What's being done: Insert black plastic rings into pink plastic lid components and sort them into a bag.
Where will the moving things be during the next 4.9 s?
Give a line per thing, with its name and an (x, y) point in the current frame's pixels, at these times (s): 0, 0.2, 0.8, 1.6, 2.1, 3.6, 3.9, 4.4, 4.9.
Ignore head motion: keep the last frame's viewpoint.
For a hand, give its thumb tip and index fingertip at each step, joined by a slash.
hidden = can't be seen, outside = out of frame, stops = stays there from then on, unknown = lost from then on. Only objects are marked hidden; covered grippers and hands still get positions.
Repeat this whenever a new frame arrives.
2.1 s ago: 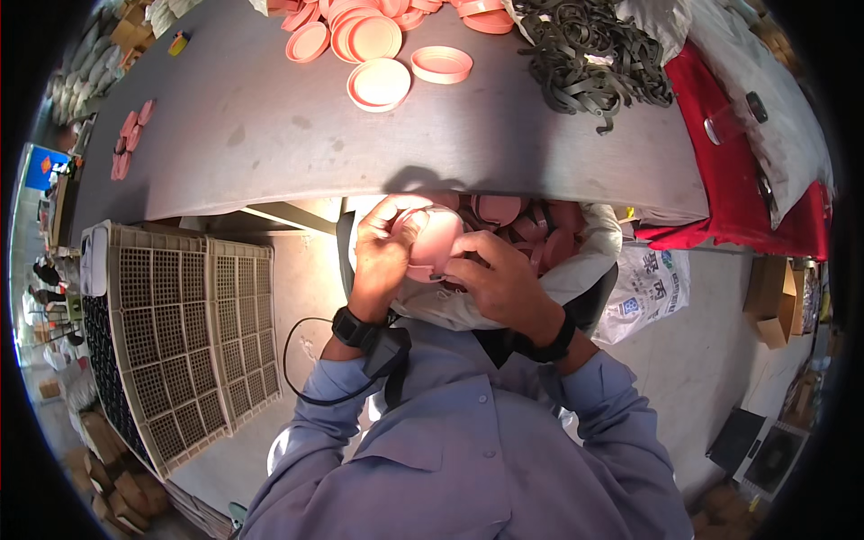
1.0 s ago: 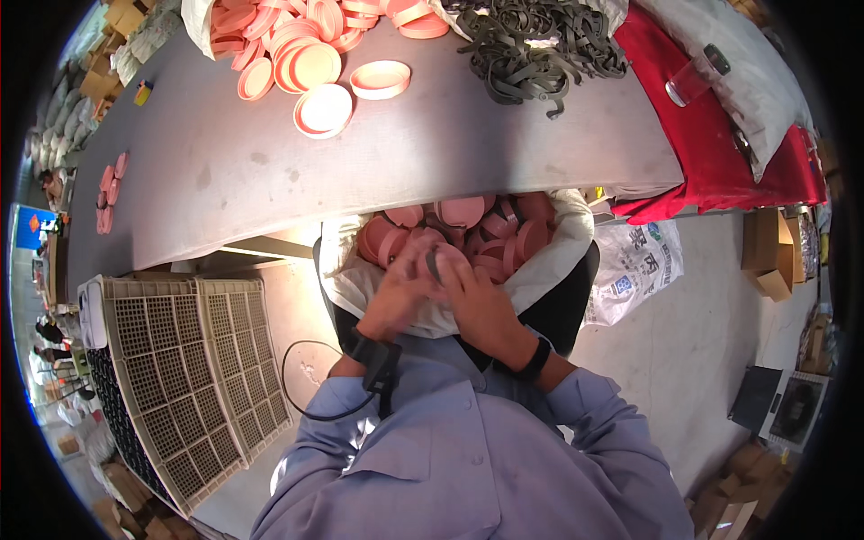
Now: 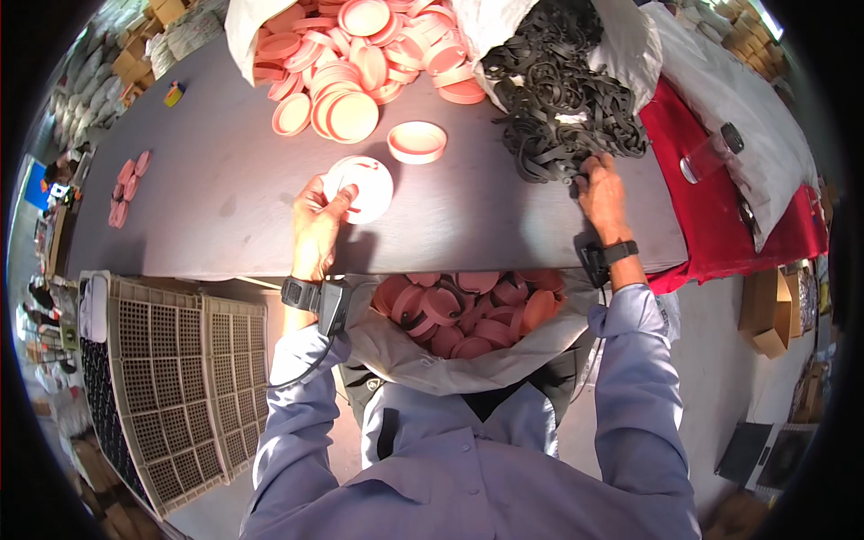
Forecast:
pink plastic lid: (359, 189) (376, 229) (427, 292) (431, 285) (422, 291) (484, 332) hidden hidden hidden
black plastic ring: (583, 173) (612, 170) (459, 259) (442, 255) (432, 268) (474, 345) hidden hidden hidden
pink plastic lid: (417, 142) (417, 142) (417, 142) (417, 142) (417, 142) (417, 142) (416, 144) (435, 213) (444, 264)
black plastic ring: hidden hidden hidden hidden hidden hidden (579, 171) (530, 246) (471, 236)
left hand: (350, 187)/(346, 180) (365, 222)/(354, 197) (423, 268)/(432, 245) (413, 261)/(437, 247) (411, 264)/(419, 254) (440, 271)/(437, 267) (410, 158)/(411, 124) (438, 216)/(433, 171) (444, 241)/(452, 223)
right hand: (583, 177)/(585, 166) (610, 174)/(614, 169) (462, 314)/(465, 304) (436, 323)/(439, 318) (436, 325)/(445, 321) (566, 230)/(577, 209) (572, 186)/(593, 164) (548, 215)/(540, 184) (486, 250)/(474, 219)

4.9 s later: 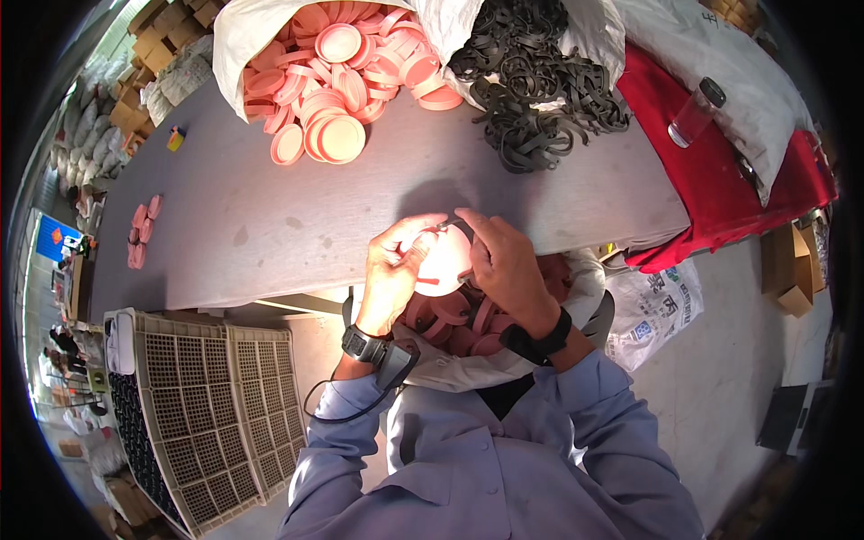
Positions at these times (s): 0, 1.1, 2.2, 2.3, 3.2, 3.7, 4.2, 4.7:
pink plastic lid: (439, 259) (433, 274) (472, 317) (461, 317) hidden hidden hidden hidden
black plastic ring: (462, 229) (458, 273) (466, 326) (479, 314) hidden hidden hidden hidden
pink plastic lid: (340, 138) (340, 138) (340, 138) (340, 138) (356, 156) (372, 201) (355, 208) (330, 229)
black plastic ring: hidden hidden hidden hidden hidden (553, 164) (583, 198) (577, 197)
bunch of black plastic rings: hidden (523, 141) (523, 141) (523, 141) (473, 162) stops
left hand: (436, 237)/(442, 220) (423, 256)/(425, 237) (450, 301)/(462, 275) (455, 301)/(460, 285) (367, 158)/(357, 140) (391, 186)/(357, 163) (365, 189)/(341, 191) (341, 229)/(320, 203)
right hand: (478, 241)/(462, 213) (450, 286)/(451, 275) (493, 339)/(475, 301) (507, 269)/(503, 230) (538, 155)/(518, 124) (551, 168)/(533, 146) (598, 203)/(595, 177) (590, 216)/(581, 183)

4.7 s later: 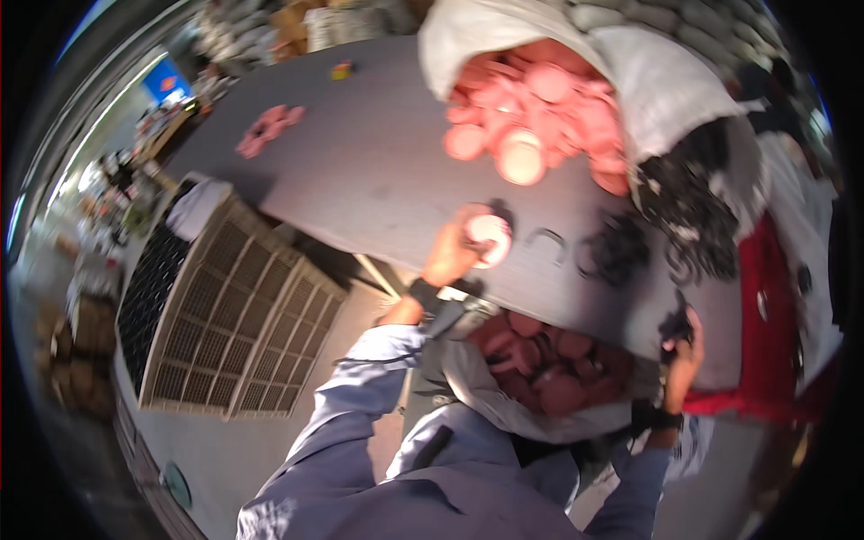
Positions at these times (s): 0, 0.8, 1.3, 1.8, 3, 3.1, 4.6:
pink plastic lid: (487, 239) (557, 339) (571, 319) (559, 343) (539, 342) (539, 341) hidden
black plastic ring: (675, 324) (587, 331) (598, 331) (568, 339) (551, 318) (550, 317) hidden
left hand: (493, 244)/(487, 212) (564, 332)/(569, 301) (552, 310)/(554, 285) (552, 330)/(564, 300) (528, 311)/(532, 310) (527, 313)/(530, 312) (537, 217)/(531, 193)
right hand: (677, 344)/(683, 313) (587, 327)/(582, 321) (589, 324)/(580, 316) (587, 327)/(589, 307) (542, 361)/(546, 357) (541, 362)/(545, 358) (567, 266)/(571, 237)

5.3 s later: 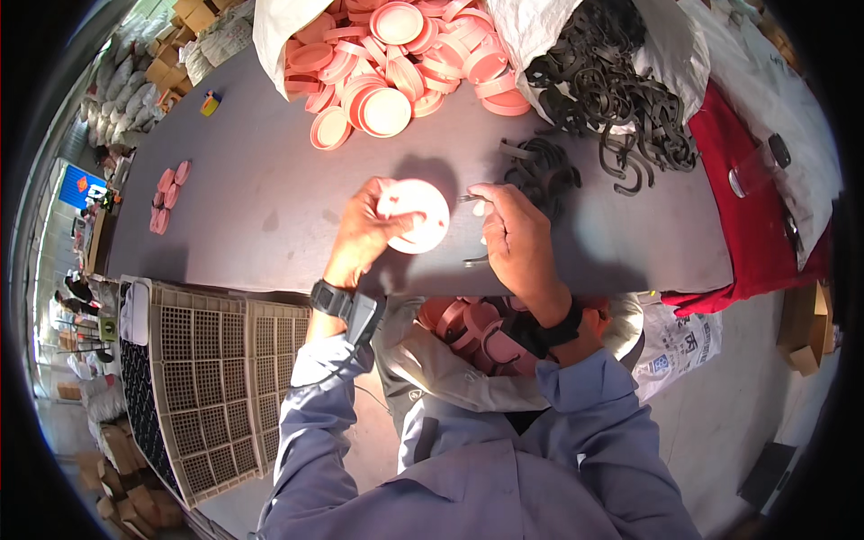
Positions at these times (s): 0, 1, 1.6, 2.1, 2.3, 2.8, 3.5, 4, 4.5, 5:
pink plastic lid: (413, 216) (439, 324) (434, 316) (445, 340) (475, 343) hidden hidden hidden hidden hidden
black plastic ring: (473, 202) (456, 295) (451, 288) (458, 337) (467, 345) hidden hidden hidden hidden hidden
pink plastic lid: (386, 111) (386, 111) (386, 111) (386, 111) (386, 111) (386, 111) (408, 173) (400, 254) (400, 254) (412, 262)
black plastic ring: hidden (495, 206) (495, 206) (495, 206) (495, 206) (495, 206) (450, 227) (453, 240) (469, 227) (496, 222)
pink plastic lid: hidden hidden hidden hidden hidden hidden hidden (394, 200) (399, 198) (406, 215)
stack of pink plastic lids: hidden hidden hidden hidden hidden hidden (394, 126) (382, 176) (406, 155) (394, 201)
left hand: (423, 219)/(408, 192) (443, 298)/(450, 287) (432, 283)/(437, 278) (446, 337)/(443, 314) (460, 351)/(467, 310) (444, 238)/(437, 221) (395, 155)/(397, 115) (391, 189)/(368, 169) (412, 167)/(391, 153) (401, 221)/(396, 196)
right hand: (486, 218)/(475, 191) (471, 307)/(460, 284) (453, 339)/(446, 337) (466, 364)/(464, 335) (480, 369)/(475, 345) (501, 263)/(494, 233) (473, 261)/(465, 243) (468, 262)/(468, 245) (475, 253)/(477, 238) (485, 243)/(488, 223)

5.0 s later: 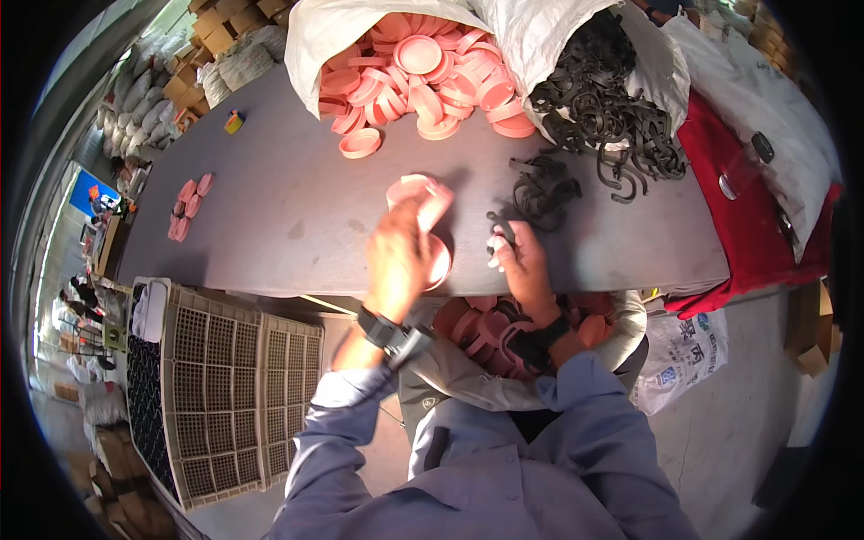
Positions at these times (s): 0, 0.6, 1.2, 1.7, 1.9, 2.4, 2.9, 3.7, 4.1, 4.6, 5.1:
pink plastic lid: (429, 262) (501, 262) (484, 318) (491, 327) (489, 326) (483, 314) (475, 348) (528, 340) (520, 342) stops
black plastic ring: (504, 229) (543, 260) (530, 272) (508, 294) (503, 297) (507, 291) (490, 323) (524, 343) (508, 335) hidden hidden
pink plastic lid: (424, 220) (439, 243) (485, 262) (485, 262) (485, 262) (485, 262) (485, 262) (485, 262) (485, 262) (464, 211) (469, 255)
left hand: (421, 223)/(417, 200) (473, 277)/(447, 230) (485, 300)/(480, 284) (489, 307)/(496, 289) (484, 303)/(492, 291) (475, 288)/(483, 280) (475, 338)/(467, 318) (517, 349)/(533, 310) (478, 295)/(468, 263) (454, 238)/(449, 212) (450, 252)/(450, 247)
right hand: (495, 245)/(497, 228) (523, 276)/(523, 249) (525, 286)/(521, 271) (518, 309)/(513, 287) (512, 318)/(512, 293) (498, 353)/(500, 337) (506, 348)/(510, 318) (528, 374)/(539, 328) (576, 343)/(587, 310) (530, 233)/(539, 214) (562, 209)/(562, 207)

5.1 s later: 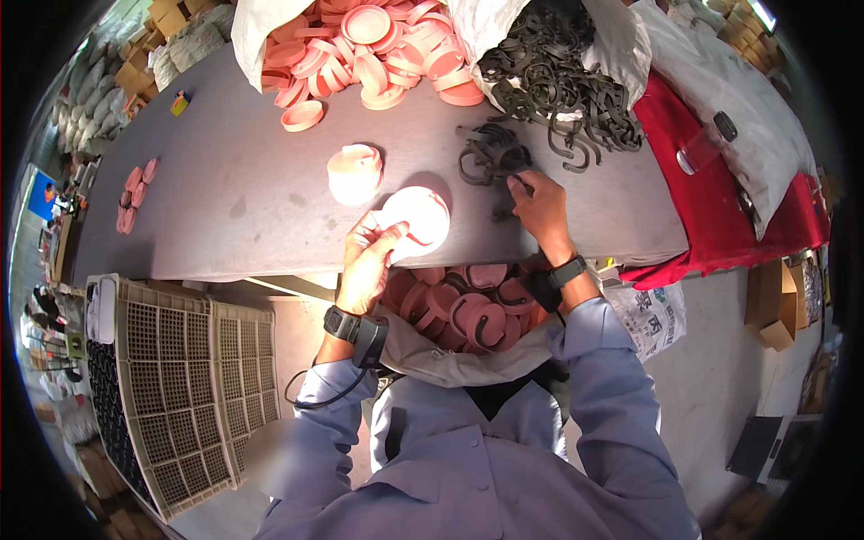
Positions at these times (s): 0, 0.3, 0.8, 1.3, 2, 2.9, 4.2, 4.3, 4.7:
pink plastic lid: (414, 221) (432, 236) (435, 251) (437, 260) (473, 280) (443, 286) (442, 326) (450, 327) (478, 326)
black plastic ring: (517, 177) (540, 178) (547, 173) (542, 174) (471, 242) (447, 303) (442, 305) (447, 312) (478, 314)
left hand: (397, 223)/(397, 218) (420, 229)/(413, 213) (419, 238)/(413, 216) (419, 244)/(415, 230) (454, 260)/(457, 233) (425, 247)/(433, 239) (430, 311)/(419, 291) (436, 317)/(429, 294) (466, 320)/(471, 296)
right hand: (515, 179)/(515, 177) (544, 177)/(545, 168) (548, 180)/(550, 167) (532, 182)/(571, 165) (488, 250)/(475, 230) (448, 310)/(454, 295) (446, 345)/(449, 303) (448, 348)/(451, 307) (489, 347)/(486, 317)

